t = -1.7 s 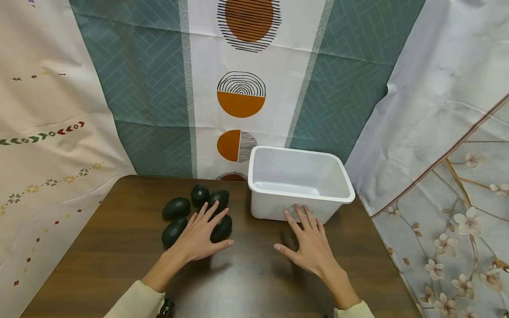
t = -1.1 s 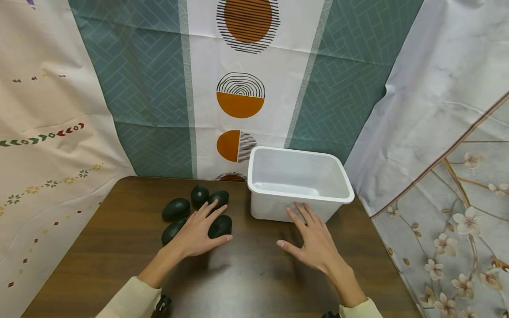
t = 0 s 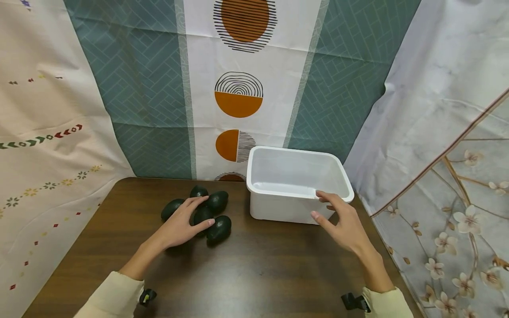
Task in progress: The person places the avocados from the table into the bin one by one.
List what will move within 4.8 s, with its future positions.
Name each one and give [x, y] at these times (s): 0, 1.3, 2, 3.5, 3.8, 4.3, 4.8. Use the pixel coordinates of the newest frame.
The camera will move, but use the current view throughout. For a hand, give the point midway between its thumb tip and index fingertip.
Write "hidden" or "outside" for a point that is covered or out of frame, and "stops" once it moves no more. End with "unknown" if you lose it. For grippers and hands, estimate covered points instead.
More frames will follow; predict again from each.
left hand: [207, 209] [185, 201] [183, 202] [180, 207] stops
right hand: [313, 204] [342, 176] [350, 168] [344, 175] stops

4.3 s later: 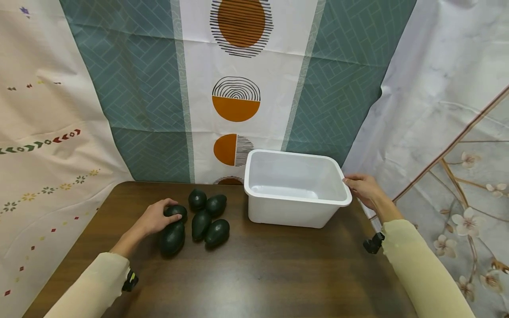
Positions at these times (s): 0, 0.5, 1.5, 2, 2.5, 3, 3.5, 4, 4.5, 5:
dark green avocado: [174, 214] [174, 214] [172, 210] [178, 205] [183, 202] [187, 200] [193, 196] [201, 190] [206, 187] [211, 185]
left hand: [176, 210] [176, 211] [174, 209] [181, 204] [184, 201] [189, 199] [195, 195] [202, 189] [208, 186] [213, 183]

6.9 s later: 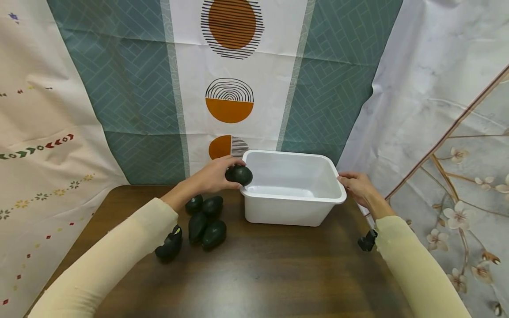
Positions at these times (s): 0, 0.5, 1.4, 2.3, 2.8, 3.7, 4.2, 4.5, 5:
dark green avocado: [239, 175] [251, 174] [264, 175] [268, 175] [272, 175] [270, 166] [265, 169] [265, 170] [272, 191]
left hand: [241, 176] [253, 176] [264, 178] [268, 178] [269, 177] [263, 163] stops

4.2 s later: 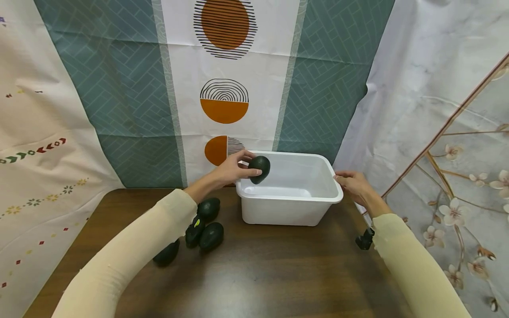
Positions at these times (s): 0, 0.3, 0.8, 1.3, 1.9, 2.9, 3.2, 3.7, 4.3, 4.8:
dark green avocado: [258, 170] [258, 171] [264, 192] stops
left hand: [255, 165] [256, 167] [255, 165] [256, 165] [251, 168] [240, 172] [238, 171] [233, 173] [225, 175] [219, 180]

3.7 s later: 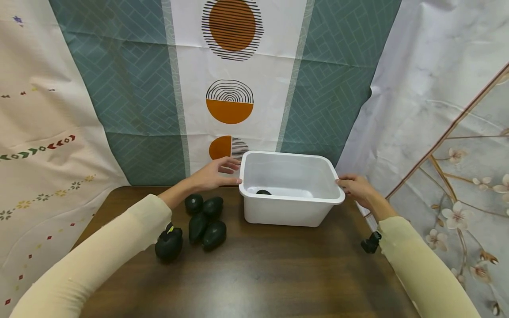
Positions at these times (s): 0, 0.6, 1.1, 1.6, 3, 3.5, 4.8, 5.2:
left hand: [237, 172] [230, 174] [223, 179] [217, 185] [191, 203] [183, 215] [173, 239] [174, 240]

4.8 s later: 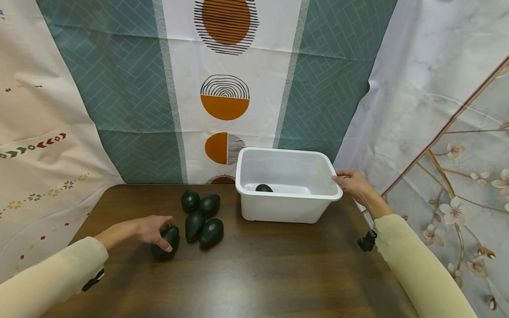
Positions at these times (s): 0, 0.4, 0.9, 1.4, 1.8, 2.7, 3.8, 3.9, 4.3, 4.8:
dark green avocado: [165, 243] [166, 242] [168, 241] [169, 242] [169, 240] [182, 210] [204, 192] [207, 190] [211, 187] [213, 184]
left hand: [169, 239] [170, 239] [171, 241] [172, 242] [172, 239] [184, 211] [206, 193] [208, 190] [213, 187] [216, 184]

